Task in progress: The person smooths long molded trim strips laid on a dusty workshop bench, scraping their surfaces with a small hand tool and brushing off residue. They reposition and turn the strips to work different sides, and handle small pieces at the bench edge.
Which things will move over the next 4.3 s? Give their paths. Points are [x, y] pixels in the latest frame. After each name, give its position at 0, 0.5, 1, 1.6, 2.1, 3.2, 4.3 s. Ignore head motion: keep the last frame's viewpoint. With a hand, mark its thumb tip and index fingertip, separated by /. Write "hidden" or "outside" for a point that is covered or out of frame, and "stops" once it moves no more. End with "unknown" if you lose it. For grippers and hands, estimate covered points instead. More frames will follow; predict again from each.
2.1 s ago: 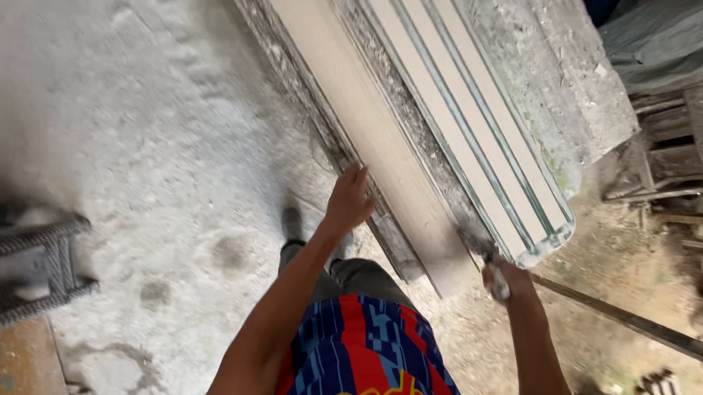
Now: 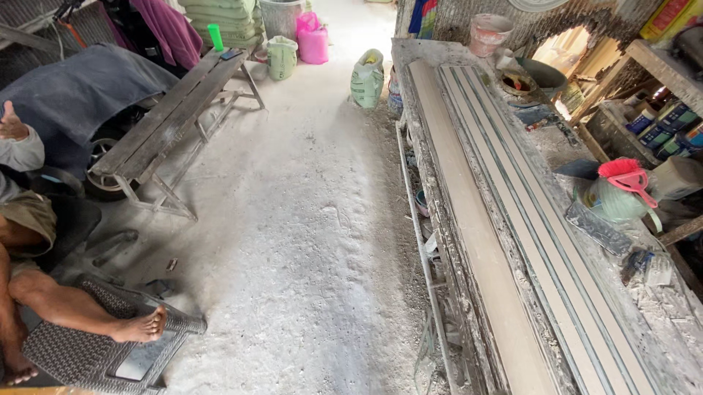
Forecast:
small metal scraper with pale handle: hidden hidden hidden outside outside outside [555, 210]
left hand: [276, 315]/[250, 304] [136, 289]/[89, 284] [299, 380]/[280, 363] outside/[426, 375] outside/[465, 381] [427, 339]/[420, 309] [380, 218]/[375, 206]

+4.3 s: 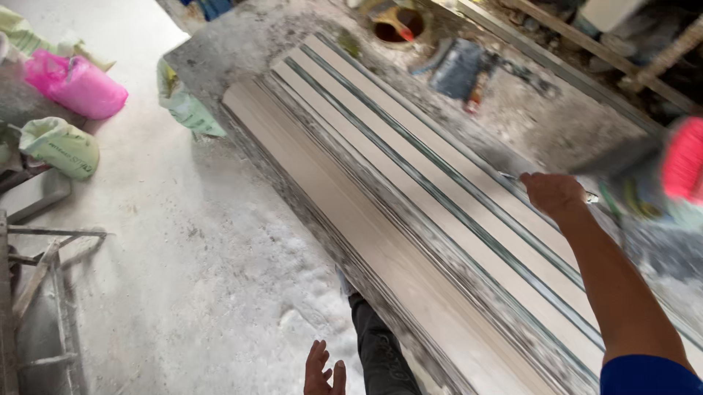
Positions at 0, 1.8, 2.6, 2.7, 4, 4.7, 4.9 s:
small metal scraper with pale handle: [538, 187] [309, 167] [282, 136] [283, 136] [278, 139] [283, 145] [289, 154]
left hand: [338, 359]/[320, 341] [233, 195]/[220, 186] [240, 147]/[239, 140] [239, 144]/[237, 137] [254, 147]/[255, 142] stops
right hand: [528, 185]/[521, 172] [302, 166]/[302, 163] [271, 132]/[283, 139] [272, 134]/[284, 142] [274, 141]/[283, 150] [279, 143]/[290, 157] [281, 146]/[291, 158]

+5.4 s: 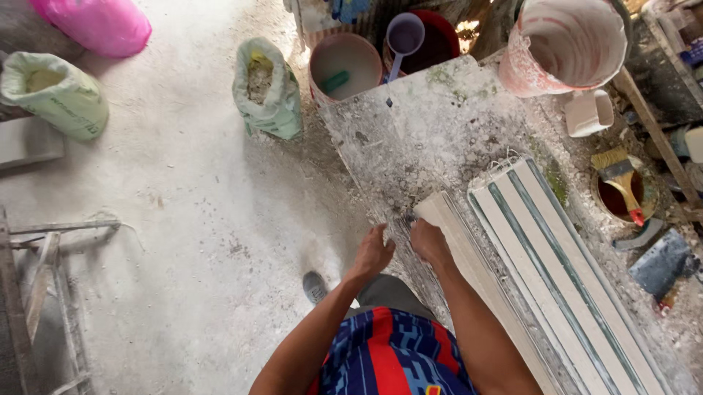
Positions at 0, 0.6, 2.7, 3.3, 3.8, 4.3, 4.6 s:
small metal scraper with pale handle: [417, 230] [407, 223] hidden [417, 239] [409, 243] [425, 275] [398, 243]
left hand: [392, 238]/[385, 220] [379, 229]/[370, 214] [375, 221]/[362, 207] [379, 235]/[371, 223] [373, 232]/[364, 218] [370, 235]/[362, 223] [372, 239]/[365, 225]
right hand: [416, 234]/[420, 243] [389, 216]/[394, 220] unknown

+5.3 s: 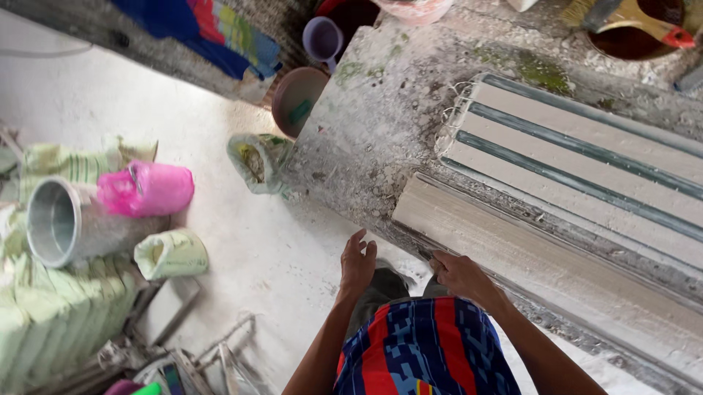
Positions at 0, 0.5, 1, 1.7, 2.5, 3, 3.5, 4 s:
small metal scraper with pale handle: [434, 262] [433, 269] [389, 265] [392, 269] [390, 261] [376, 266] [390, 257] [382, 268]
left hand: [372, 243]/[364, 231] [385, 219]/[390, 208] [401, 235]/[396, 230] [398, 235]/[404, 234] [397, 236]/[400, 236] [391, 240]/[393, 237] [388, 236]/[394, 236] [375, 258]/[394, 243]
right hand: [434, 263]/[435, 267] [432, 277]/[432, 265] [393, 248]/[390, 255] [399, 242]/[399, 249] [390, 248]/[396, 253] [389, 244]/[390, 253] [391, 247]/[394, 251] [397, 243]/[399, 251]

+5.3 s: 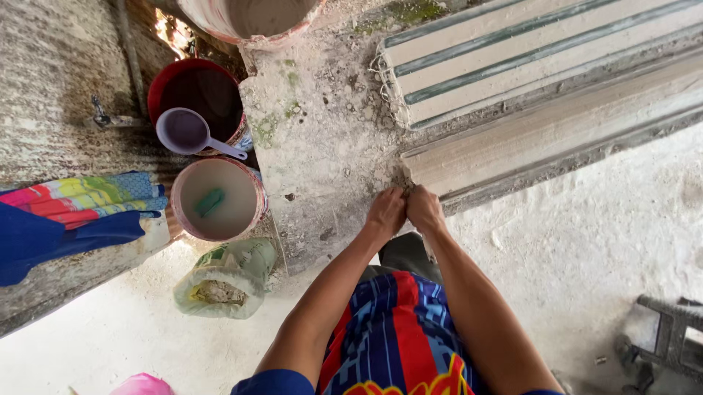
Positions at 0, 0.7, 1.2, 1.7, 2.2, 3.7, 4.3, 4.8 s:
small metal scraper with pale handle: [421, 219] [421, 205] [420, 199] [421, 218] [445, 215] [431, 199] [440, 192] [443, 198]
left hand: [399, 214]/[394, 211] [405, 203]/[404, 201] [405, 185]/[400, 185] [412, 178]/[411, 177] [421, 189]/[421, 197] [424, 192]/[425, 196] [429, 192]/[428, 193] [430, 190]/[429, 193]
right hand: [405, 190]/[411, 194] [406, 183]/[406, 191] [408, 187]/[413, 181] [416, 188]/[422, 193] [433, 183]/[432, 189] [409, 182]/[416, 186] [414, 182]/[418, 184] [420, 174]/[431, 175]

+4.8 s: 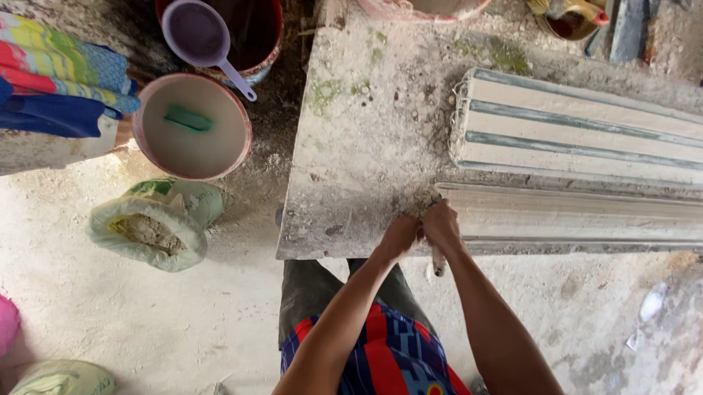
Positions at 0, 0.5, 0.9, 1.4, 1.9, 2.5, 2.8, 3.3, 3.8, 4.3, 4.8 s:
small metal scraper with pale handle: [438, 241] [459, 229] [457, 205] [436, 290] [396, 281] [407, 231] [397, 248] [392, 235] [388, 223] [383, 219] [401, 268]
left hand: [430, 228]/[427, 231] [436, 230]/[432, 231] [434, 230]/[431, 230] [424, 229]/[414, 231] [424, 219]/[424, 217] [418, 217]/[412, 217] [425, 217]/[415, 216] [427, 211]/[412, 214] [431, 205]/[415, 211] [377, 195]/[372, 190] [422, 226]/[418, 209]
right hand: [428, 211]/[435, 215] [433, 199]/[436, 209] [433, 189]/[440, 196] [433, 266]/[430, 253] [388, 278]/[395, 259] [397, 239]/[399, 223] [390, 255]/[395, 236] [388, 251]/[390, 231] [382, 226]/[381, 220] [383, 240]/[392, 215] [395, 272]/[401, 250]

